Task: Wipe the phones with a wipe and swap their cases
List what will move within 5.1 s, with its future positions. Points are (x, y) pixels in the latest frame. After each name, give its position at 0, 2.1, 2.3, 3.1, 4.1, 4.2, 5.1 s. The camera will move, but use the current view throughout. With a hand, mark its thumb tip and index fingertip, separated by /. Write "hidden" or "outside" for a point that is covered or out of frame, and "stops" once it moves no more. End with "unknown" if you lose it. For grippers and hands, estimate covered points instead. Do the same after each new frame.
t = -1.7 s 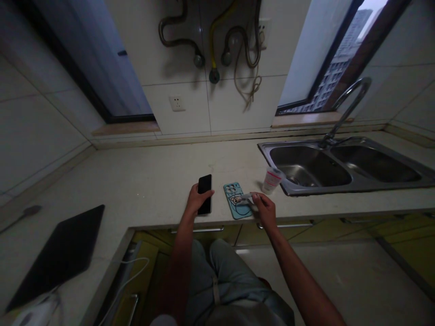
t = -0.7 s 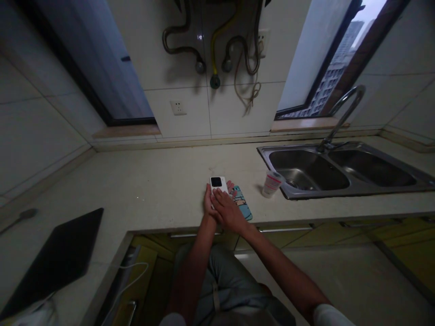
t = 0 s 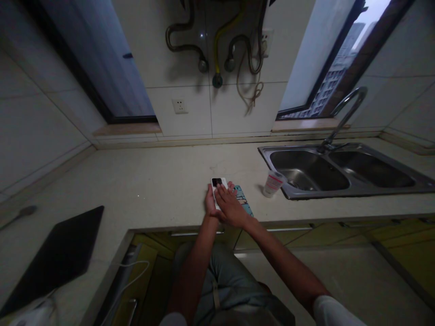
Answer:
folded white wipe: hidden hidden (218, 191) (232, 195) (228, 206) (231, 206) (239, 200)
right hand: (213, 211)/(214, 191) (221, 187)/(215, 183) (223, 203)/(215, 201) (240, 189)/(236, 187) (239, 217)/(227, 215) (243, 218)/(231, 215) (248, 214)/(239, 208)

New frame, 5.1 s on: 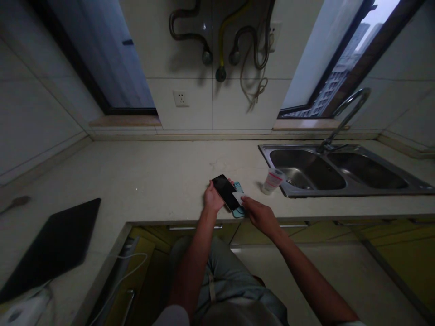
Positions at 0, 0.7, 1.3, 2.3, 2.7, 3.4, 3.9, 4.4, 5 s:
white smartphone with black screen: (226, 193) (231, 196) (230, 197) (211, 197) (212, 198) (213, 199) (213, 199) (213, 199) (208, 199)
folded white wipe: (239, 197) (239, 203) (239, 210) (262, 205) (252, 191) stops
left hand: (212, 180)/(225, 176) (211, 180)/(225, 183) (217, 179)/(233, 179) (209, 179)/(208, 183) (214, 189)/(200, 177) (218, 193)/(206, 182) (218, 196)/(209, 183) (221, 199)/(209, 186) (215, 203)/(201, 191)
right hand: (247, 210)/(238, 204) (219, 195)/(210, 190) (251, 219)/(239, 214) (261, 189)/(258, 189) (252, 189)/(252, 182) (251, 194)/(247, 189) (248, 201)/(244, 201) (231, 218)/(235, 200) (237, 213)/(236, 201)

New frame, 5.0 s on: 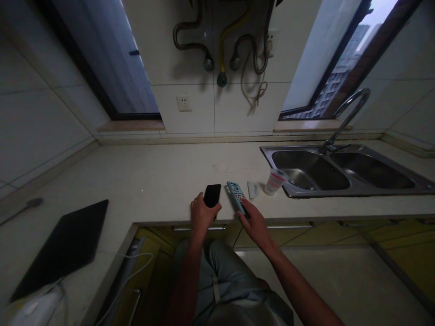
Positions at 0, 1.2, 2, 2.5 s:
white smartphone with black screen: (211, 199) (227, 199) (233, 211) (232, 209)
turquoise cartoon phone case: (237, 199) hidden (234, 213) (233, 210)
left hand: (218, 203)/(204, 192) (235, 205)/(222, 192) (229, 192)/(225, 187) (223, 191)/(219, 189)
right hand: (240, 213)/(239, 201) (236, 217)/(236, 206) (231, 211)/(233, 206) (237, 206)/(237, 213)

